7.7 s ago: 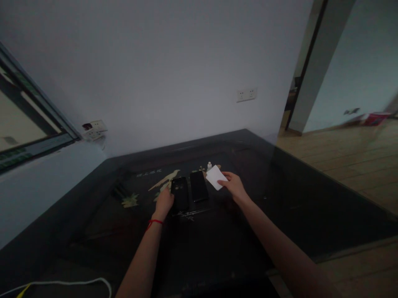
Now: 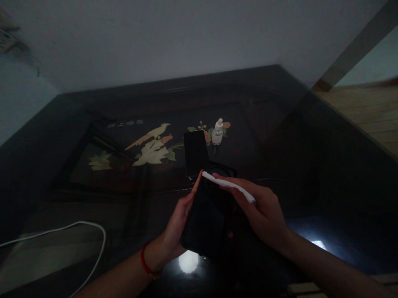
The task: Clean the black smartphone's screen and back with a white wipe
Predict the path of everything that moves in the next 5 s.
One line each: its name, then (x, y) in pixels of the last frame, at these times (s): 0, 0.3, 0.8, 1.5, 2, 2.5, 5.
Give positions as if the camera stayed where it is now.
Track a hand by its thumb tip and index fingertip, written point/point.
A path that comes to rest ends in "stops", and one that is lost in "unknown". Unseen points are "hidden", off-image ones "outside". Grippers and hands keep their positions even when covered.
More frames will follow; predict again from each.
black phone case: (208, 213) (206, 218) (209, 203) (213, 199) (211, 209) (200, 192) hidden
white wipe: (228, 185) (215, 199) (200, 242) (202, 236) (220, 201) (218, 219) (200, 253)
left hand: (197, 191)/(211, 187) (196, 192)/(210, 195) (193, 188)/(212, 187) (193, 186)/(211, 182) (200, 211)/(186, 179) (206, 221)/(177, 177) unknown
right hand: (233, 189)/(215, 180) (223, 217)/(207, 201) (215, 245)/(197, 231) (213, 247)/(195, 233) (228, 209)/(207, 192) (229, 228)/(203, 217) (211, 256)/(196, 244)

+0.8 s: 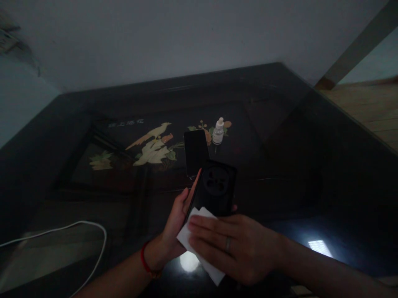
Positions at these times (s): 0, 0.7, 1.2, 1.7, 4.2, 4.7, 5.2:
black phone case: (210, 203) (215, 199) (212, 209) (200, 192) hidden (203, 217) (204, 216)
white wipe: (201, 243) (203, 237) (222, 201) (220, 221) (201, 254) (213, 207) (210, 219)
left hand: (194, 187)/(213, 186) (194, 186)/(212, 182) (201, 212)/(187, 179) (207, 221)/(177, 177) unknown
right hand: (216, 247)/(198, 232) (214, 248)/(196, 233) (230, 210)/(208, 193) (231, 230)/(204, 219) (212, 257)/(197, 245) (215, 234)/(201, 213) (223, 227)/(204, 215)

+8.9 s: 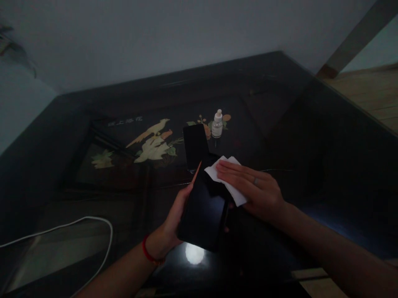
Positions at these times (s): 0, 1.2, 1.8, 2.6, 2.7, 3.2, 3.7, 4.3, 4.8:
black phone case: (206, 204) (200, 194) (205, 201) (202, 197) (202, 199) (204, 204) (205, 208) (202, 202) (206, 210)
white wipe: (226, 178) (231, 178) (220, 195) (223, 183) (219, 194) (224, 179) (217, 196) (219, 189) (224, 176)
left hand: (197, 184)/(214, 187) (188, 179)/(209, 175) (191, 182)/(200, 170) (187, 180)/(193, 166) (188, 180)/(193, 167) unknown
right hand: (231, 188)/(218, 176) (230, 193)/(219, 181) (226, 203)/(212, 193) (230, 187)/(216, 185) (227, 198)/(214, 191) (229, 191)/(213, 182) (227, 198)/(214, 190) (229, 194)/(215, 186) (231, 184)/(217, 176)

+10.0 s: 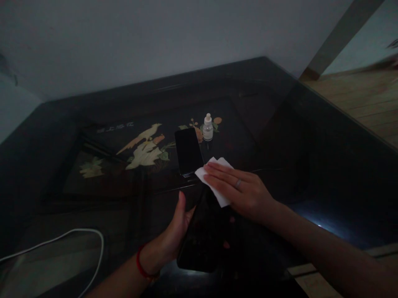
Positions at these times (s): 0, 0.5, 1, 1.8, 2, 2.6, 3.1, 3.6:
black phone case: (205, 222) (202, 230) (202, 223) (201, 235) (194, 219) (194, 208) (200, 205) (196, 203)
white wipe: (215, 180) (204, 207) (208, 192) (221, 177) (229, 170) (204, 205) (193, 256) (201, 225)
left hand: (189, 189)/(220, 195) (187, 188)/(222, 199) (192, 189)/(209, 188) (195, 195)/(228, 205) (180, 184)/(210, 182) (180, 183)/(207, 186) (186, 187)/(212, 189) (182, 184)/(208, 183)
right hand: (217, 196)/(203, 184) (215, 212)/(197, 199) (214, 203)/(198, 191) (226, 181)/(208, 174) (230, 170)/(213, 164) (211, 214)/(193, 201) (196, 265)/(184, 257) (203, 240)/(189, 231)

